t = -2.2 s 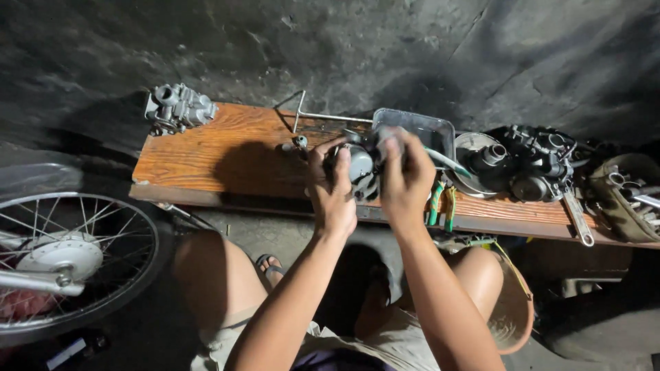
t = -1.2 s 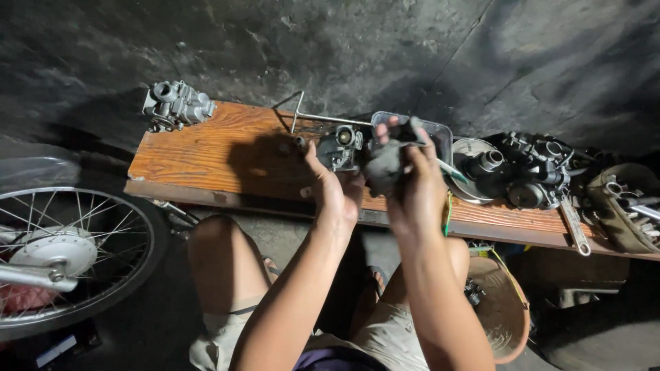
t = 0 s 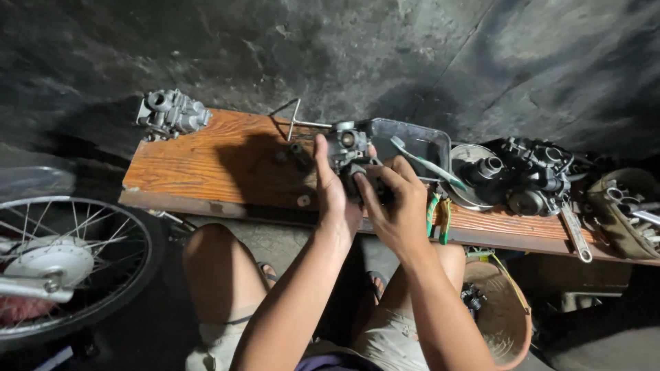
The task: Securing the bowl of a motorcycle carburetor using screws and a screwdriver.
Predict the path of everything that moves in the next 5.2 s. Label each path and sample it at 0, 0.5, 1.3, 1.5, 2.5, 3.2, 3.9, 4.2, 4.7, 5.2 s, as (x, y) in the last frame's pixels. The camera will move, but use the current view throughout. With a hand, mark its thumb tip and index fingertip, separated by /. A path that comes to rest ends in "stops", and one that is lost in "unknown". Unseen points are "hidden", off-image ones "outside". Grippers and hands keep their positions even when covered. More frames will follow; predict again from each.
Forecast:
silver metal carburetor: (345, 147) (348, 144) (349, 131) (349, 126) (349, 145) (347, 146) (346, 147) (341, 147) (342, 149) (344, 152)
gray cleaning rag: (363, 177) (425, 144) (397, 122) (397, 122) (368, 170) (364, 173) (363, 173) (359, 176) (362, 175) (376, 185)
left hand: (325, 135)/(348, 138) (321, 129)/(336, 131) (323, 113)/(332, 118) (324, 108)/(329, 110) (328, 135)/(354, 136) (322, 138)/(356, 140) (323, 136)/(332, 133) (327, 132)/(330, 132) (322, 143)/(332, 139) (331, 145)/(325, 137)
right hand: (358, 176)/(360, 171) (424, 124)/(415, 120) (407, 97)/(395, 129) (409, 97)/(396, 130) (359, 168)/(367, 157) (349, 170)/(355, 163) (360, 172)/(364, 171) (346, 177)/(355, 172) (368, 172)/(374, 171) (362, 170)/(363, 166)

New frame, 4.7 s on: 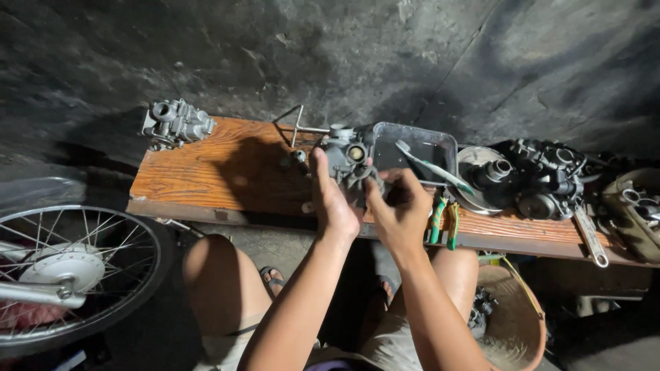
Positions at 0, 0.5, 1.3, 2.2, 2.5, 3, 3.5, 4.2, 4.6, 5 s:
silver metal carburetor: (344, 155) (346, 157) (349, 153) (340, 157) (346, 160) (386, 168) (393, 182) (392, 186) (402, 176) (403, 180)
gray cleaning rag: (365, 181) (380, 191) (366, 176) (385, 184) (404, 151) (386, 126) (382, 148) (342, 156) (377, 171) (376, 177)
left hand: (323, 150)/(334, 145) (333, 151)/(328, 143) (325, 141)/(347, 144) (321, 154)/(348, 150) (314, 157)/(337, 125) (347, 168)/(355, 116) (368, 150)/(376, 146) (309, 164)/(310, 160) (386, 178)/(373, 156) (382, 176)/(382, 153)
right hand: (371, 178)/(377, 177) (365, 176)/(366, 172) (363, 176)/(367, 163) (404, 175)/(397, 165) (427, 157)/(426, 134) (415, 168)/(401, 133) (409, 167)/(398, 168) (414, 172)/(400, 159) (425, 179)/(422, 166) (432, 179)/(405, 146)

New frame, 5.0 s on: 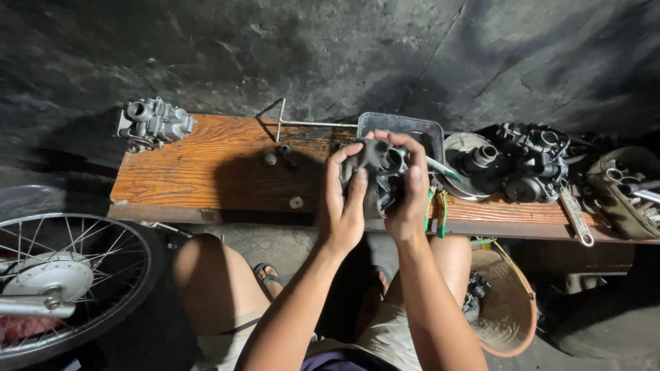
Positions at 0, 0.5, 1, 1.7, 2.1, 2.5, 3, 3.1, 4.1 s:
silver metal carburetor: (390, 170) (383, 175) (398, 168) (402, 168) (399, 177) (407, 175) (398, 180) (402, 179) (404, 170)
gray cleaning rag: (363, 168) (353, 169) (357, 178) (373, 184) (373, 194) (388, 180) (368, 197) (364, 188) (369, 187)
left hand: (369, 167)/(368, 144) (357, 167)/(359, 157) (350, 175)/(354, 165) (385, 193)/(382, 188) (387, 193)/(379, 193) (387, 201)/(392, 185) (390, 198)/(370, 196) (380, 191)/(360, 191) (389, 199)/(397, 188)
right hand: (419, 169)/(392, 135) (408, 160)/(385, 146) (418, 153)/(405, 143) (418, 156)/(410, 150) (413, 160)/(407, 155) (422, 160)/(416, 156) (419, 162)/(414, 159) (423, 162)/(417, 159) (438, 161)/(423, 155)

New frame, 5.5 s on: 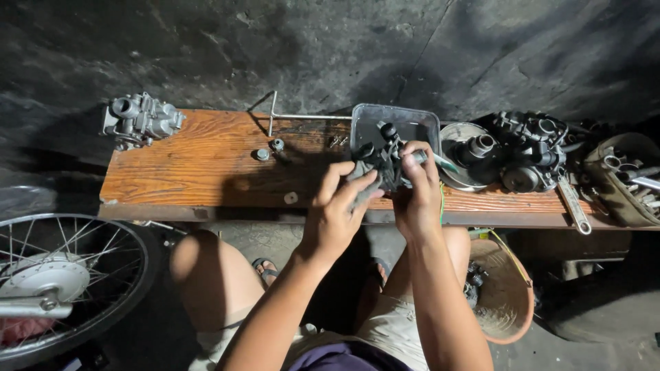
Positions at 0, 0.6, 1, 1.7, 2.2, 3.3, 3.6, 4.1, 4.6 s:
silver metal carburetor: (390, 163) (388, 163) (395, 166) (382, 165) (388, 164) (400, 179) (399, 169) (404, 178) (381, 166)
gray cleaning rag: (362, 180) (355, 170) (376, 146) (354, 172) (358, 169) (382, 176) (369, 191) (376, 183) (350, 182)
left hand: (377, 193)/(376, 173) (371, 183)/(370, 177) (398, 186)/(390, 144) (389, 181)/(361, 171) (387, 182)/(368, 166) (378, 183)/(387, 143) (335, 154)/(352, 130) (392, 180)/(371, 140) (348, 154)/(361, 157)
right hand: (411, 155)/(407, 154) (415, 161)/(396, 144) (421, 146)/(398, 124) (416, 155)/(394, 149) (431, 162)/(405, 155) (414, 176)/(421, 148) (429, 171)/(428, 142) (423, 170)/(419, 137) (427, 169)/(408, 130)

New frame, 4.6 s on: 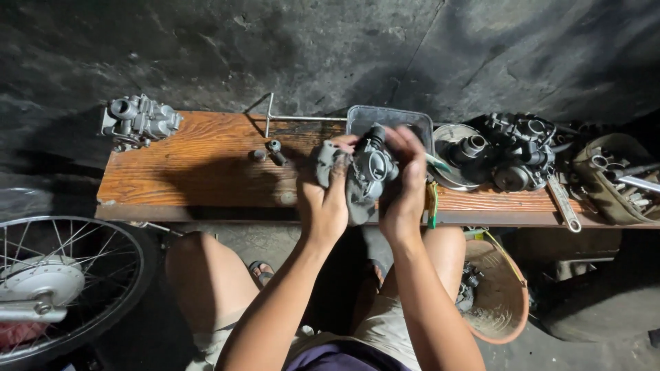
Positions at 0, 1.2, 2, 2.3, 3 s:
silver metal carburetor: (375, 165) (373, 168) (375, 179) (385, 187) (391, 193)
gray cleaning rag: (345, 180) (326, 157) (294, 164) (315, 169) (328, 180)
left hand: (343, 153)/(356, 156) (333, 155)/(350, 127) (284, 148)/(312, 143) (317, 167)/(318, 145) (300, 172)/(308, 166)
right hand: (419, 167)/(402, 130) (392, 167)/(391, 150) (399, 167)/(379, 158) (407, 169)/(376, 163) (413, 170)/(376, 169)

